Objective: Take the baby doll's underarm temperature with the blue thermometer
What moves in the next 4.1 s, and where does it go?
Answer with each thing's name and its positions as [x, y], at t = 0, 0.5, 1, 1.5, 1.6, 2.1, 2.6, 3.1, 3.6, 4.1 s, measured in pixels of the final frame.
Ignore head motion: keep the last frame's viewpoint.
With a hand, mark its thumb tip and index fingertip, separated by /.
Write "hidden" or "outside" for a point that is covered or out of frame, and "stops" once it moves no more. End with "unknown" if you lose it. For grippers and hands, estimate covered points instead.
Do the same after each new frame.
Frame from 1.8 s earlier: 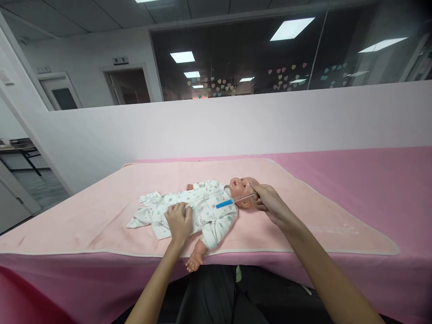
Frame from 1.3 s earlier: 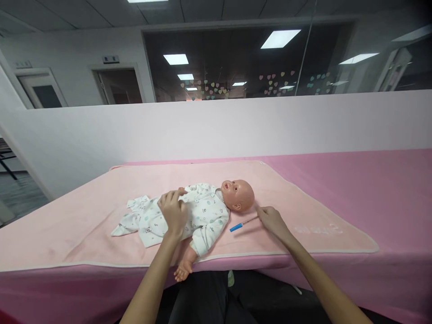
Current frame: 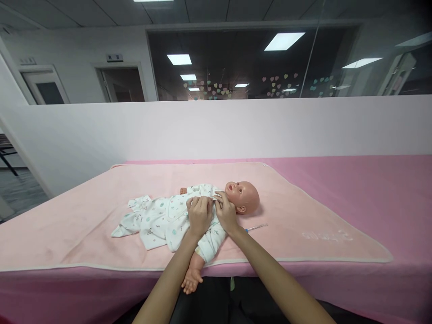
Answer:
left hand: [210, 202]/[211, 205] [205, 206]/[207, 202] [202, 207]/[203, 205] [201, 208]/[203, 207] [200, 209]/[202, 207] [197, 211]/[197, 207] [185, 215]/[188, 215] [189, 215]/[190, 212] [186, 212]/[186, 209] [174, 216]/[176, 210]
right hand: [218, 201]/[214, 193] [221, 199]/[217, 196] [223, 199]/[219, 193] [206, 208]/[200, 204] [206, 208]/[200, 205] [207, 205]/[205, 204] [208, 205]/[206, 204] [208, 205]/[206, 204] [209, 204]/[206, 203] [220, 208]/[210, 204]

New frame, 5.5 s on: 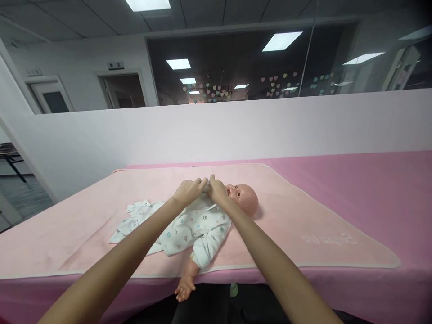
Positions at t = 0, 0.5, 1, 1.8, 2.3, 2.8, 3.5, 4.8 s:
left hand: [198, 187]/[202, 186] [169, 188]/[173, 189] [203, 184]/[201, 184] [202, 190]/[196, 195] stops
right hand: [210, 188]/[210, 183] [212, 189]/[212, 191] [246, 179]/[240, 182] [251, 184]/[248, 186] unknown

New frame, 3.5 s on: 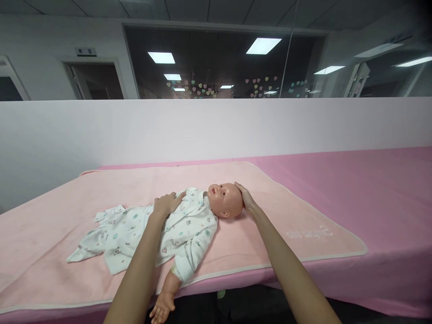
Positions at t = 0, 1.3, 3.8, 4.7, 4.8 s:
blue-capped thermometer: hidden hidden [210, 184] [240, 234] [238, 232]
right hand: [234, 182]/[222, 189] [233, 183]/[227, 186] [224, 187]/[222, 189] [247, 215]/[249, 214] [229, 210]/[227, 207]

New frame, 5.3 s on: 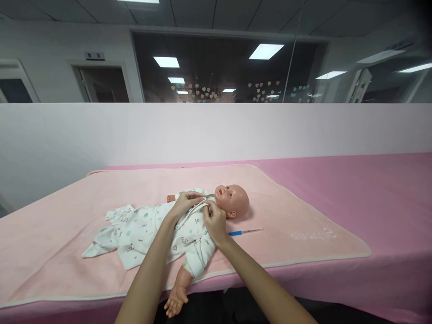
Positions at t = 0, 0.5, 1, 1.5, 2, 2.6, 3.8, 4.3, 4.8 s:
left hand: [205, 200]/[206, 198] [205, 200]/[208, 198] [206, 203]/[210, 201] [205, 201]/[209, 199] [206, 201]/[206, 199] [205, 200]/[206, 199] [186, 213]/[189, 212] stops
right hand: [208, 206]/[203, 204] [208, 205]/[205, 201] [207, 205]/[206, 204] [210, 204]/[206, 203] [209, 206]/[206, 205] [205, 205]/[205, 203] [190, 214]/[187, 215] [194, 212]/[189, 213] [194, 211]/[189, 213]

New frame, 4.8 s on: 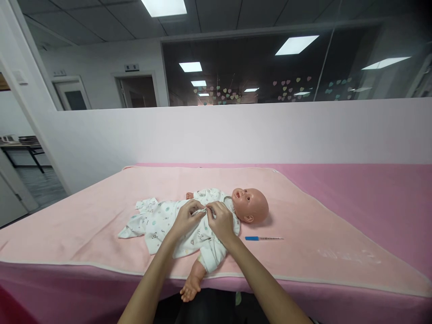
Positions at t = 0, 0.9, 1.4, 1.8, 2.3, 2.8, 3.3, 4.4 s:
left hand: [205, 212]/[206, 211] [205, 212]/[208, 210] [205, 212]/[207, 211] [205, 211]/[206, 211] [204, 215]/[206, 211] [180, 221]/[189, 216] [184, 221]/[191, 211] [190, 220]/[192, 218]
right hand: [211, 209]/[206, 210] [212, 208]/[208, 206] [212, 208]/[207, 208] [214, 208]/[208, 208] [215, 208]/[208, 207] [197, 220]/[193, 220] [196, 215]/[195, 216] [197, 214]/[196, 215]

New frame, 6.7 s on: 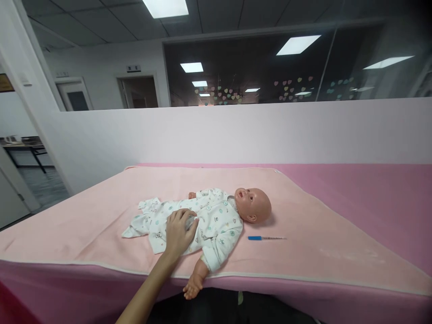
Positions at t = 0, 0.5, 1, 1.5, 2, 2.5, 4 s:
blue-capped thermometer: [267, 238] [267, 238] [267, 238] [268, 237] [267, 238] [266, 236] [275, 211]
right hand: [218, 195]/[218, 186] [254, 219]/[259, 228] [283, 237]/[273, 231] [286, 240]/[281, 240] [279, 237]/[273, 235] [278, 238]/[268, 235] [277, 204]/[294, 221]

